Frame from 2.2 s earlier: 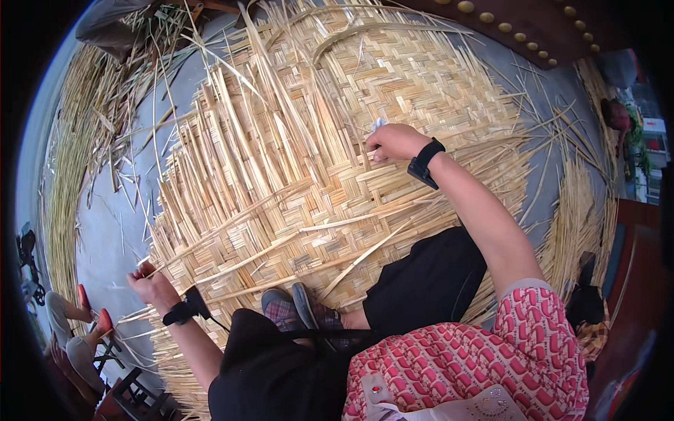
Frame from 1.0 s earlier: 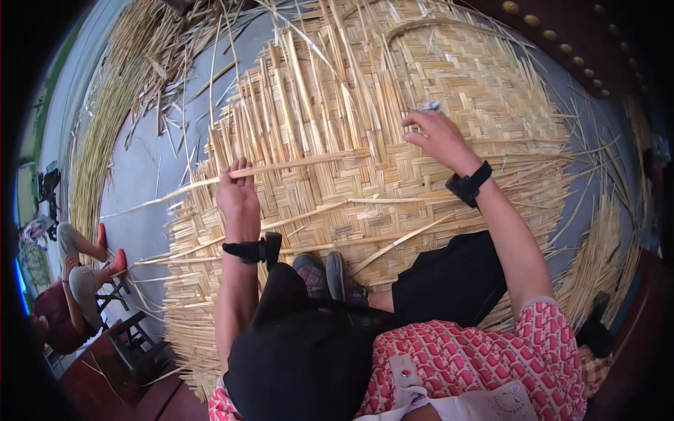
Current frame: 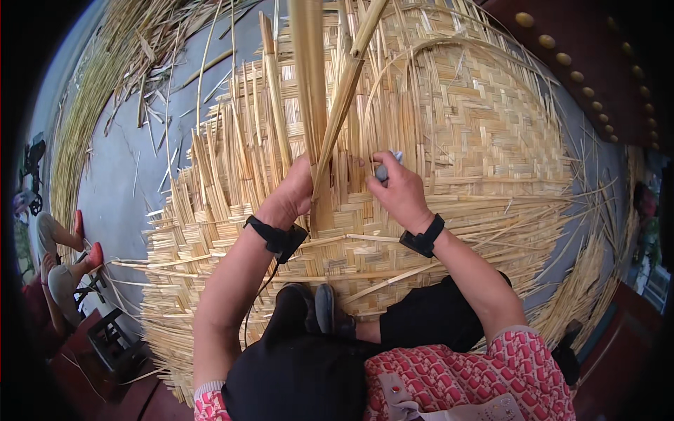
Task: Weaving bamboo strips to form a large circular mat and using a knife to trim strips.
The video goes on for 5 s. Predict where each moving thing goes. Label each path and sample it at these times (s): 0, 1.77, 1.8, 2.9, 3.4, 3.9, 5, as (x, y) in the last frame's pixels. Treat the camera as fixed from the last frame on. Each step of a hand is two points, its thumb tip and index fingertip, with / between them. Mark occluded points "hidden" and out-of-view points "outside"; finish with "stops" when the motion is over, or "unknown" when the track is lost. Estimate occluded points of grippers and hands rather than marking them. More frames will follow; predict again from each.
dark-bladed knife: hidden hidden hidden (369, 279) (385, 286) (434, 297) (197, 176)
narrow bamboo strip: (405, 53) (179, 189) (170, 197) (172, 181) (153, 192) (151, 190) (142, 185)
left hand: (330, 140)/(353, 156) (217, 170)/(216, 170) (215, 173)/(216, 174) (209, 162)/(220, 161) (158, 187)/(167, 179) (118, 202)/(115, 196) (158, 210)/(152, 201)
right hand: (372, 179)/(372, 166) (344, 299)/(331, 281) (344, 310)/(328, 295) (373, 317)/(379, 319) (390, 327)/(388, 319) (451, 351)/(444, 313) (199, 169)/(182, 182)

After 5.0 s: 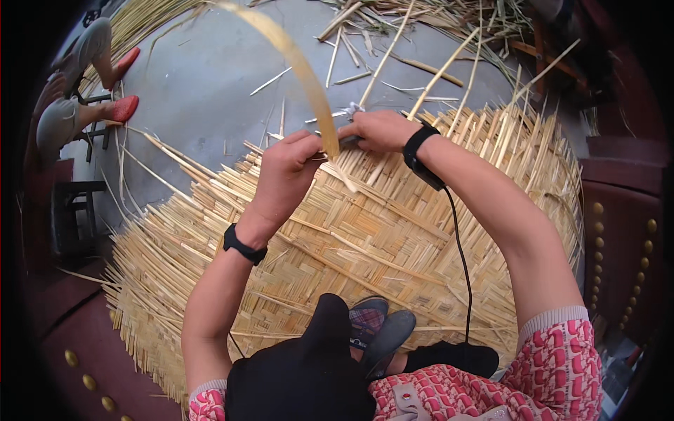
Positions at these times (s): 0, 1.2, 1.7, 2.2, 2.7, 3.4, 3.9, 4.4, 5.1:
dark-bladed knife: (342, 144) (361, 317) stops
narrow bamboo strip: (321, 111) (357, 206) (346, 205) (490, 180) (344, 180) (335, 170) (322, 177) (334, 169) (397, 135)
left hand: (316, 151)/(321, 137) (401, 194)/(408, 191) (418, 202)/(425, 193) (438, 204)/(436, 192) (388, 203)/(391, 194) (370, 181)/(366, 176) (361, 176)/(367, 161) (379, 139)/(384, 143) (405, 189)/(397, 177)
right hand: (361, 144)/(331, 138) (426, 180)/(428, 174) (442, 226)/(440, 218) (442, 235)/(443, 233) (442, 223)/(444, 212) (402, 177)/(406, 161) (392, 174)/(393, 168) (393, 182)/(389, 164) (408, 219)/(411, 215)

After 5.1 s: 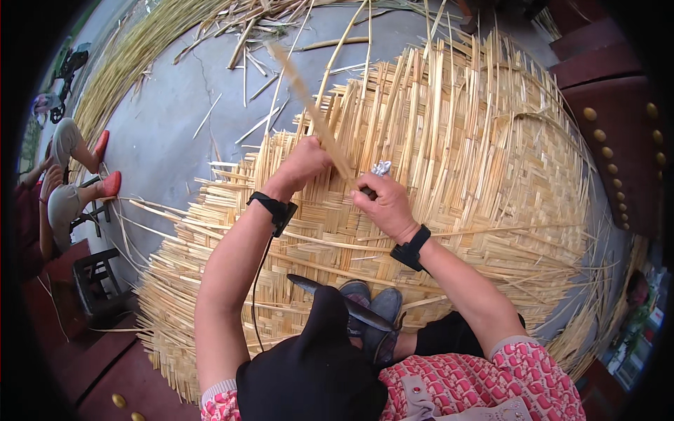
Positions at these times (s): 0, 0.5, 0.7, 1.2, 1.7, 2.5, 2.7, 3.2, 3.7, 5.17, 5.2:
narrow bamboo strip: (316, 118) (272, 142) (255, 141) (277, 183) (268, 214) (283, 139) (241, 145) (254, 167) hidden hidden hidden
long flat bamboo strip: hidden hidden hidden hidden hidden hidden hidden (413, 239) (367, 237) (463, 227) (454, 224)
left hand: (348, 165)/(342, 156) (297, 137)/(312, 137) (301, 152)/(302, 141) (265, 185)/(263, 181) (267, 152)/(272, 144) (286, 168)/(287, 153) (271, 159)/(271, 144) (241, 167)/(234, 158) (303, 253)/(308, 250) (293, 200)/(298, 192) (323, 188)/(325, 182)
right hand: (358, 193)/(361, 188) (353, 182)/(352, 178) (354, 182)/(354, 179) (306, 186)/(301, 170) (303, 195)/(297, 190) (299, 176)/(300, 171) (304, 181)/(300, 167) (432, 225)/(429, 215) (424, 260)/(424, 254) (516, 247)/(514, 249) (525, 253)/(524, 255)

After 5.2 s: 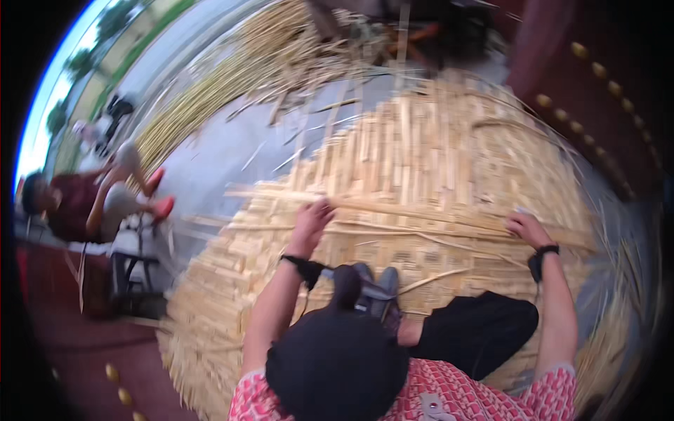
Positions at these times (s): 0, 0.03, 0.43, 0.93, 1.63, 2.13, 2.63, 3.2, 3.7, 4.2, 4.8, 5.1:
long flat bamboo strip: (421, 214) (414, 215) (375, 228) hidden hidden hidden hidden hidden hidden hidden hidden hidden
left hand: (286, 215)/(291, 213) (306, 207)/(308, 204) (316, 257)/(322, 260) (297, 406)/(300, 404) (236, 341)/(235, 338) (313, 419)/(294, 414) outside outside outside outside unknown
right hand: (483, 220)/(484, 223) (495, 222)/(496, 225) (505, 215)/(509, 215) (480, 210)/(474, 206) (495, 234)/(490, 229) (467, 252)/(458, 240) (322, 348)/(314, 343) (219, 409)/(223, 405) (198, 325)/(202, 323) (196, 312)/(200, 309) (203, 347)/(209, 343) (204, 340)/(207, 335)

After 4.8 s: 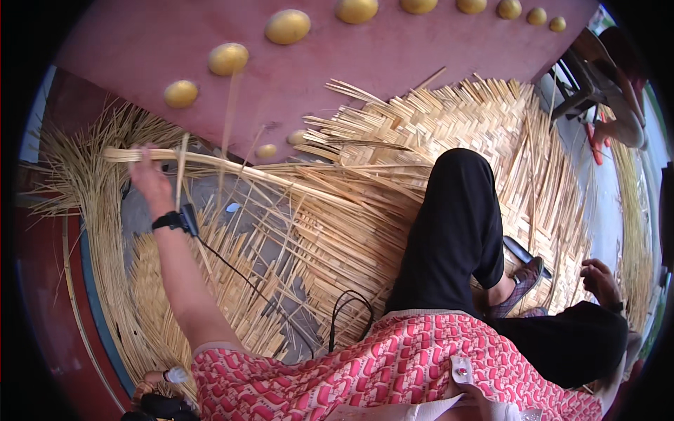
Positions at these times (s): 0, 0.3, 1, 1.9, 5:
long wide flattened bamboo strip: (247, 172) (116, 63) (464, 89) (437, 197) hidden
left hand: (144, 149)/(139, 147) (85, 144)/(90, 133) (573, 223)/(576, 195) (273, 167)/(270, 165) (577, 332)/(580, 334)
right hand: (591, 266)/(586, 265) (596, 279)/(592, 274) (612, 257)/(620, 236) (602, 285)/(604, 275) unknown

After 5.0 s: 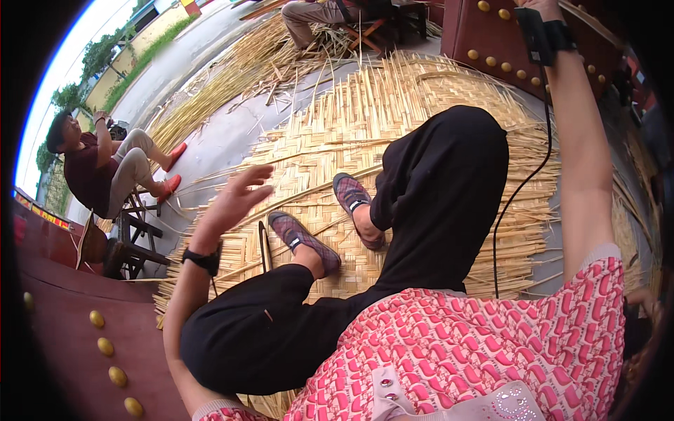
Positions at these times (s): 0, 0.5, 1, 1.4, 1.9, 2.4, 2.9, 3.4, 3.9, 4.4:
long wide flattened bamboo strip: hidden (348, 94) (355, 107) (457, 99) (436, 100) (393, 104) (397, 100) (402, 131) (505, 115) (504, 134)
left hand: (267, 197)/(271, 178) (360, 119)/(325, 63) (275, 100)/(276, 102) (284, 91)/(289, 87) (298, 56)/(298, 49) (314, 101)/(318, 100) (346, 120)/(350, 122) (333, 137)/(338, 138) (337, 149)/(329, 152) (321, 150)/(313, 151)

